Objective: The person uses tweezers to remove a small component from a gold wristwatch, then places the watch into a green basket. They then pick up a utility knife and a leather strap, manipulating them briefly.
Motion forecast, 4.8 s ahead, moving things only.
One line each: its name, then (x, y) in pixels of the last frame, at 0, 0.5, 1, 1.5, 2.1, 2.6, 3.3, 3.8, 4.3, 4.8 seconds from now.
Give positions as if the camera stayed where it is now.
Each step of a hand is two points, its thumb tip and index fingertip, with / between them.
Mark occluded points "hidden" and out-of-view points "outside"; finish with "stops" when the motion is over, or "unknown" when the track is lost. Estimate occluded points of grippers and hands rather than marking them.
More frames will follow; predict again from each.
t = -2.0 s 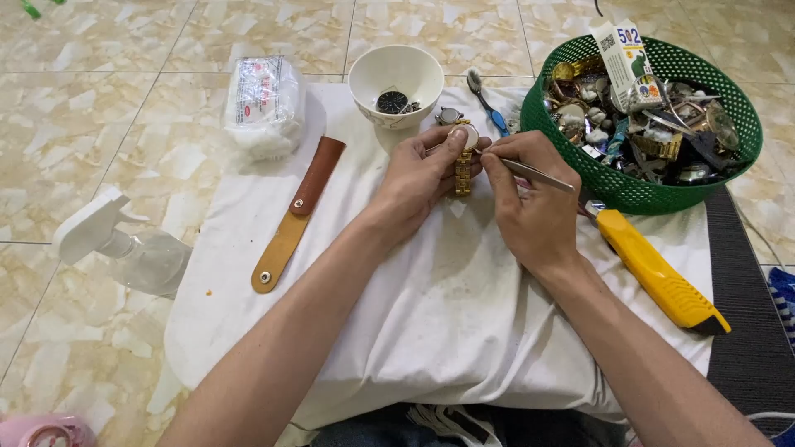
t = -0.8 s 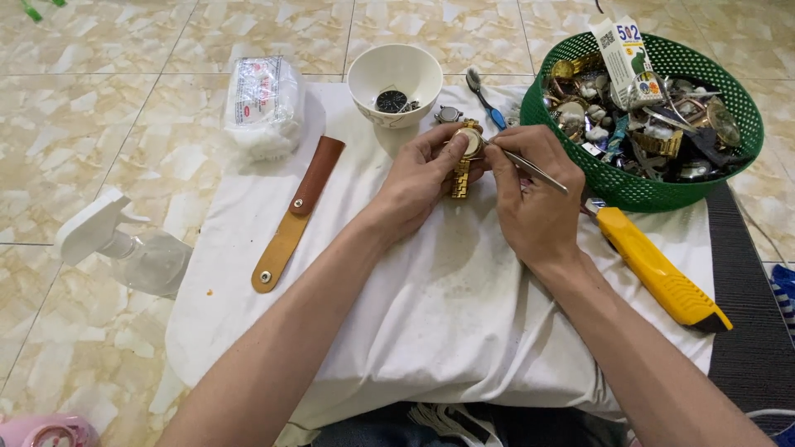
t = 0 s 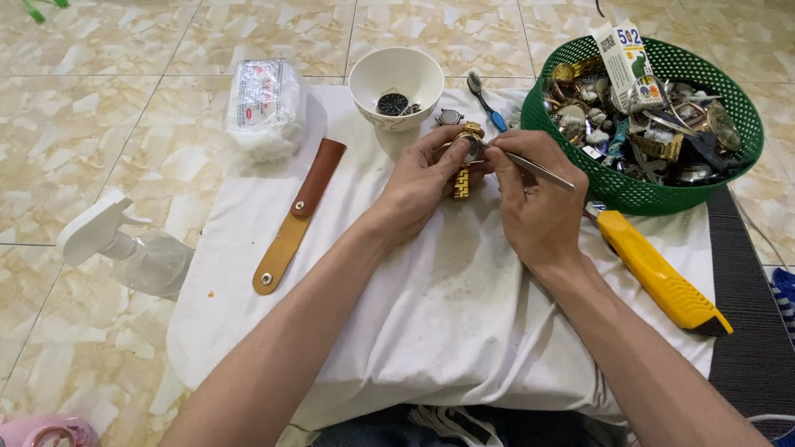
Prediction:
metal tweezers: (529, 165) (530, 165) (533, 165) (533, 165) (533, 166) (541, 165) (542, 166) (551, 152) (588, 136) (565, 132)
left hand: (464, 139)/(474, 127) (469, 136)/(476, 126) (467, 138)/(476, 128) (464, 138)/(475, 128) (470, 136)/(483, 128) (468, 133)/(482, 127) (468, 137)/(482, 130) (487, 145)/(497, 136) (482, 153)/(484, 133) (483, 155)/(485, 130)
right hand: (494, 140)/(495, 145) (493, 141)/(495, 145) (494, 140)/(495, 146) (496, 142)/(496, 144) (494, 142)/(496, 146) (498, 140)/(500, 144) (497, 139)/(498, 145) (507, 140)/(510, 143) (541, 119)/(536, 125) (530, 126)/(536, 127)

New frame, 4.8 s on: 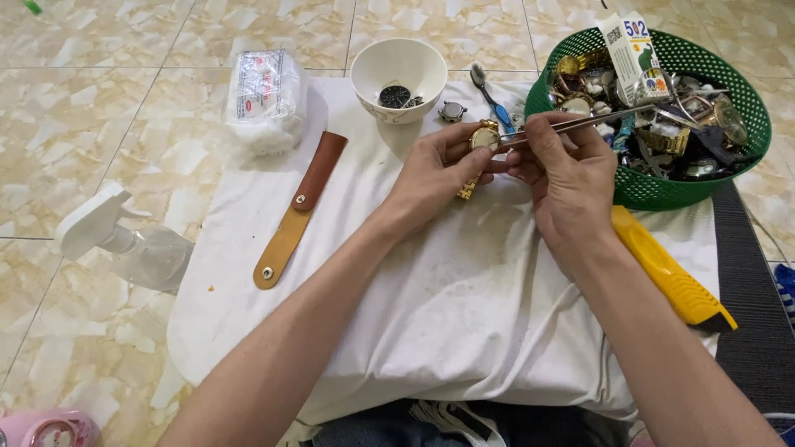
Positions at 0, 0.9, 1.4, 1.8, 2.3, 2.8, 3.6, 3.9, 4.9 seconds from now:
gold wristwatch: (483, 143) (486, 144) (488, 145) (490, 145) (495, 148) (493, 147) (464, 145) (468, 153) (467, 170)
metal tweezers: (571, 125) (566, 141) (571, 140) (572, 140) (577, 134) (580, 135) (561, 73) (547, 90) (531, 100)
left hand: (487, 150)/(489, 123) (492, 159)/(495, 125) (493, 162)/(497, 129) (502, 165)/(499, 129) (503, 170)/(508, 136) (500, 168)/(503, 135) (494, 167)/(481, 137) (490, 170)/(494, 153) (483, 196)/(478, 160)
right hand: (535, 120)/(542, 121) (516, 125)/(518, 125) (522, 126)/(523, 129) (522, 126)/(524, 129) (526, 124)/(531, 131) (529, 123)/(533, 131) (523, 81)/(523, 85) (515, 95)/(504, 108) (507, 102)/(500, 124)

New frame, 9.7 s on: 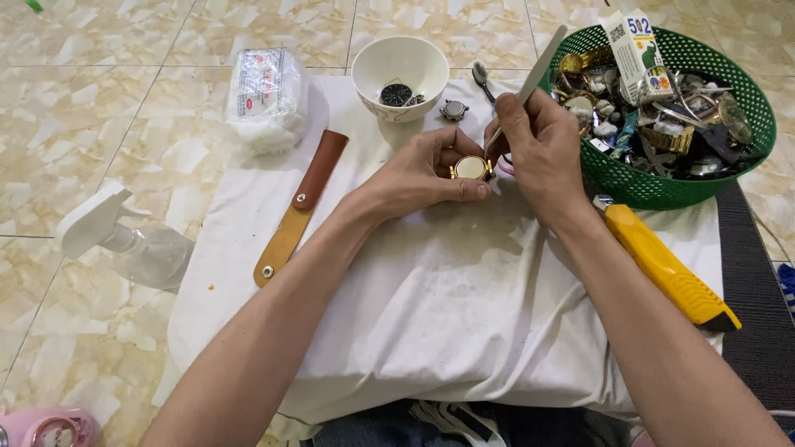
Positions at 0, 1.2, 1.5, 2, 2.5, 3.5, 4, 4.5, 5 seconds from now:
gold wristwatch: (471, 169) (473, 176) (472, 168) (462, 152) (455, 145) stops
metal tweezers: (528, 88) (523, 90) (538, 91) (552, 98) (540, 108) (542, 115) (538, 114) (532, 116) (531, 120)
left hand: (488, 195)/(484, 160) (491, 205)/(485, 165) (492, 192)/(484, 159) (473, 155)/(465, 144) (442, 132)/(457, 126) (444, 130)/(458, 113) (451, 145)/(458, 107) (449, 149)/(454, 113) (450, 148)/(452, 114)
right hand: (505, 90)/(494, 126) (503, 97)/(493, 131) (526, 89)/(504, 125) (518, 93)/(510, 106) (494, 117)/(494, 116) (494, 127)/(492, 127) (489, 129)/(485, 127) (483, 130)/(482, 127) (481, 133)/(479, 129)

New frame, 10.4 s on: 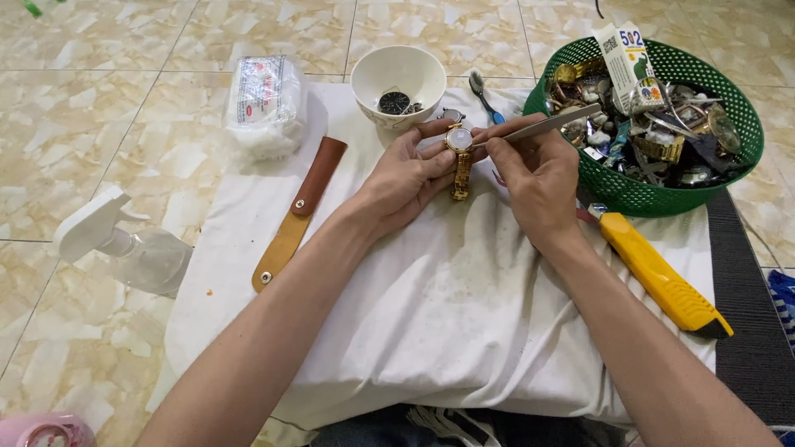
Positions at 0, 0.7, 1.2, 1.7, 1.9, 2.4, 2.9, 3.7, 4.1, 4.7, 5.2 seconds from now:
gold wristwatch: (460, 147) (459, 149) (460, 148) (460, 148) (460, 148) (460, 147) (459, 146) (471, 157) stops
left hand: (453, 156)/(451, 119) (453, 156)/(451, 118) (455, 156)/(452, 119) (455, 156)/(452, 122) (454, 155)/(453, 122) (455, 157)/(452, 119) (456, 153)/(454, 109) (472, 156)/(469, 121) (467, 158)/(473, 121) (468, 164)/(476, 123) (467, 165)/(477, 123)
right hand: (490, 137)/(487, 134) (487, 138)/(484, 136) (491, 138)/(490, 136) (491, 135)/(490, 135) (494, 139)/(491, 136) (492, 134)/(491, 134) (484, 138)/(484, 138) (485, 135)/(484, 131) (495, 129)/(493, 127) (496, 130)/(493, 127) (501, 125)/(498, 126)

